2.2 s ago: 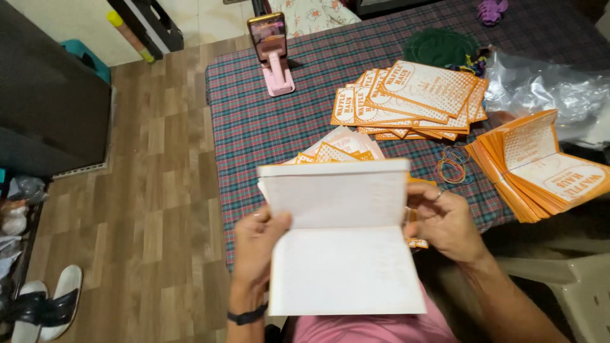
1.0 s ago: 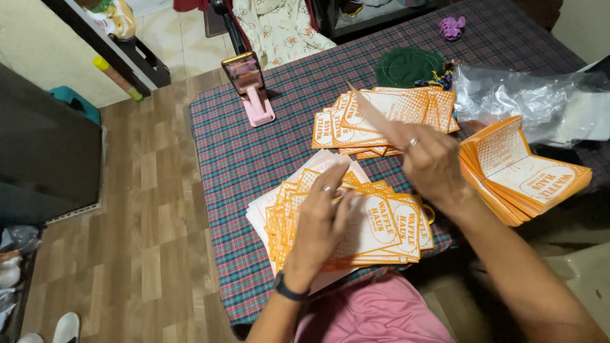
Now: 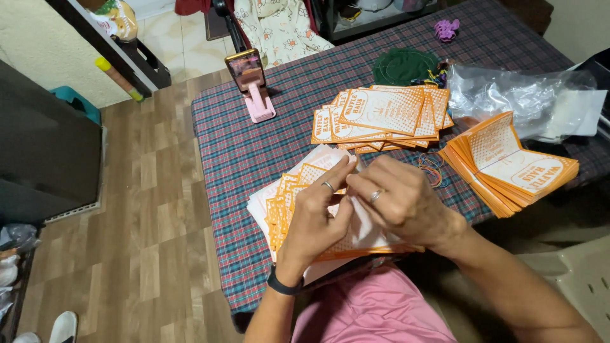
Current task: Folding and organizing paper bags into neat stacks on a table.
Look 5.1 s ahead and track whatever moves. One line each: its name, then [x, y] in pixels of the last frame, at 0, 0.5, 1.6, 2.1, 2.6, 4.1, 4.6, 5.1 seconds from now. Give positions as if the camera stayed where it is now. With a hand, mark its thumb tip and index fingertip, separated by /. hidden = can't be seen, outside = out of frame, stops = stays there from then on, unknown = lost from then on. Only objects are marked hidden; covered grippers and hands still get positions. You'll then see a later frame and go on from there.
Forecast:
nested bunch of orange and white paper bags: [360, 205] [362, 200] [234, 238] [335, 235] [214, 245] [339, 211] [347, 210] [359, 219]
nested bunch of orange and white paper bags: [383, 109] [383, 109] [383, 109] [383, 109] [383, 109] [383, 109] [389, 105] [362, 135]
left hand: [351, 194]/[354, 160] [302, 187]/[303, 183] [189, 242]/[190, 240] [281, 231]/[284, 222] [165, 259]/[168, 256] [285, 196]/[283, 196] [295, 193]/[315, 198] [372, 169]/[350, 133]
right hand: [352, 189]/[348, 184] [426, 161]/[390, 146] [386, 214]/[372, 215] [380, 208]/[384, 193] [390, 216]/[374, 212] [411, 155]/[404, 148] [411, 133]/[414, 131] [366, 155]/[367, 146]

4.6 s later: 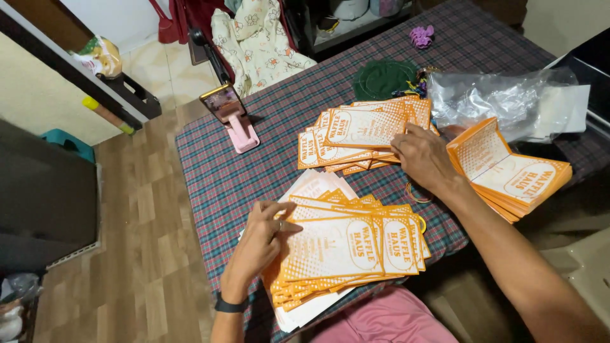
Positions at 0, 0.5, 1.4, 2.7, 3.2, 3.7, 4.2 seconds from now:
nested bunch of orange and white paper bags: [334, 246] [344, 258] [344, 258] hidden hidden hidden hidden
nested bunch of orange and white paper bags: [367, 126] [335, 175] [349, 217] [235, 269] [296, 284] [316, 276] [192, 307]
left hand: [280, 231]/[300, 235] [351, 204]/[324, 170] [336, 221]/[335, 188] [185, 275]/[191, 278] [244, 278]/[250, 281] [260, 278]/[268, 272] [137, 327]/[148, 319]
right hand: [394, 150]/[397, 148] [343, 192]/[342, 182] [348, 235]/[323, 232] [398, 202]/[395, 194] [358, 245]/[350, 224] [368, 235]/[367, 214] [386, 214]/[384, 217]

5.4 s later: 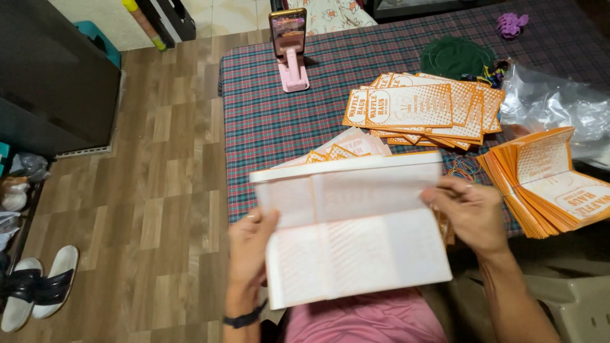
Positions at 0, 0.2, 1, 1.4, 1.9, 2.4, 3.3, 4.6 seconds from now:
thick stack of orange and white paper bags: [338, 154] [338, 154] [338, 154] [338, 154] [338, 154] [338, 154] [338, 154] [362, 203]
nested bunch of orange and white paper bags: [319, 233] [234, 223] [353, 236] [242, 226] [342, 238] [297, 239] [380, 206] [360, 208]
orange and white paper bag: [383, 221] [386, 195] hidden hidden hidden hidden hidden hidden
left hand: [276, 213]/[281, 214] [186, 223]/[190, 217] [296, 218]/[305, 207] [194, 227]/[200, 222] [292, 220]/[299, 220] [261, 215]/[265, 215] [332, 174]/[357, 164] [370, 255]/[372, 252]
right hand: [425, 195]/[426, 185] [438, 202]/[435, 193] [403, 214]/[406, 194] [435, 200]/[430, 188] [391, 214]/[399, 205] [440, 192]/[437, 176] [433, 191]/[432, 176] [363, 192]/[352, 155]

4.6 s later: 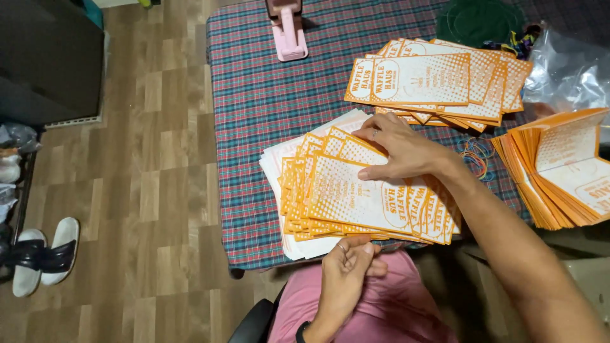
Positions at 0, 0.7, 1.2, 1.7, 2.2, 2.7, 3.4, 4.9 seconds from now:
thick stack of orange and white paper bags: [362, 191] [367, 194] [381, 148] [356, 130] [351, 164] [356, 151] [366, 161] [388, 200]
left hand: [368, 247]/[371, 242] [360, 241]/[365, 249] [388, 248]/[312, 181] [346, 191]/[292, 135] [349, 231]/[274, 115] [349, 218]/[291, 130] [358, 218]/[278, 131] [380, 244]/[336, 161]
right hand: [364, 179]/[353, 136] [370, 196]/[359, 133] [412, 170]/[419, 119] [362, 173]/[366, 144] [370, 223]/[415, 92] [367, 197]/[371, 182] [384, 236]/[413, 106] [464, 187]/[396, 147]

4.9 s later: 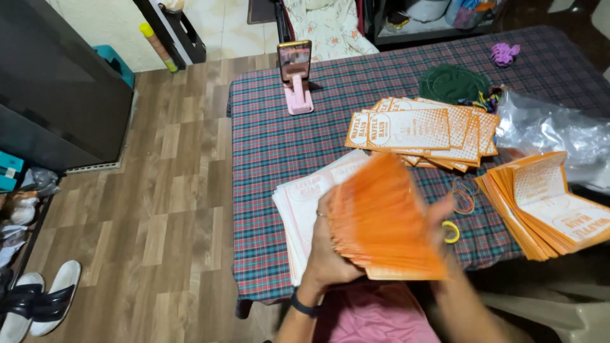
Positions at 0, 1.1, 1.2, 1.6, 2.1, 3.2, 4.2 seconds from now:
thick stack of orange and white paper bags: [383, 219] [355, 215] [355, 212] [368, 203] [374, 210] [365, 185] [333, 197]
left hand: [378, 257]/[338, 187] [365, 240]/[334, 187] [353, 223]/[332, 196] [364, 250]/[313, 170] [379, 258]/[320, 174] [376, 238]/[326, 171] [310, 194]/[316, 184]
right hand: [445, 207]/[387, 177] [369, 294]/[336, 184] [370, 279]/[354, 160] [386, 252]/[393, 165] [390, 244]/[396, 193] [332, 293]/[336, 178] [394, 256]/[382, 178]

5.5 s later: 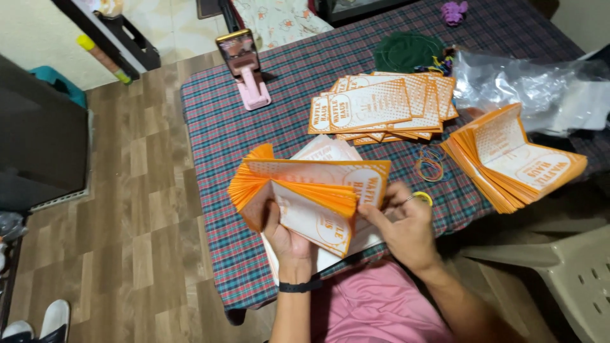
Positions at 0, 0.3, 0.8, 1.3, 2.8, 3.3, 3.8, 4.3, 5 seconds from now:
thick stack of orange and white paper bags: [300, 195] [296, 194] [290, 199] [311, 194] [331, 199] [327, 191] [332, 211] [316, 201] [321, 202]
left hand: [278, 201]/[280, 188] [271, 198]/[275, 183] [260, 214]/[262, 195] [276, 218]/[270, 199] [327, 229]/[283, 180] [333, 238]/[284, 182] [335, 228]/[289, 170] [336, 224]/[301, 176] [300, 218]/[259, 174]
right hand: [360, 209]/[371, 200] [359, 221]/[364, 208] [365, 228]/[379, 166] [332, 234]/[381, 164] [382, 293]/[367, 153] [298, 309]/[275, 192] [397, 181]/[331, 134] [321, 272]/[311, 157] [340, 216]/[342, 197]

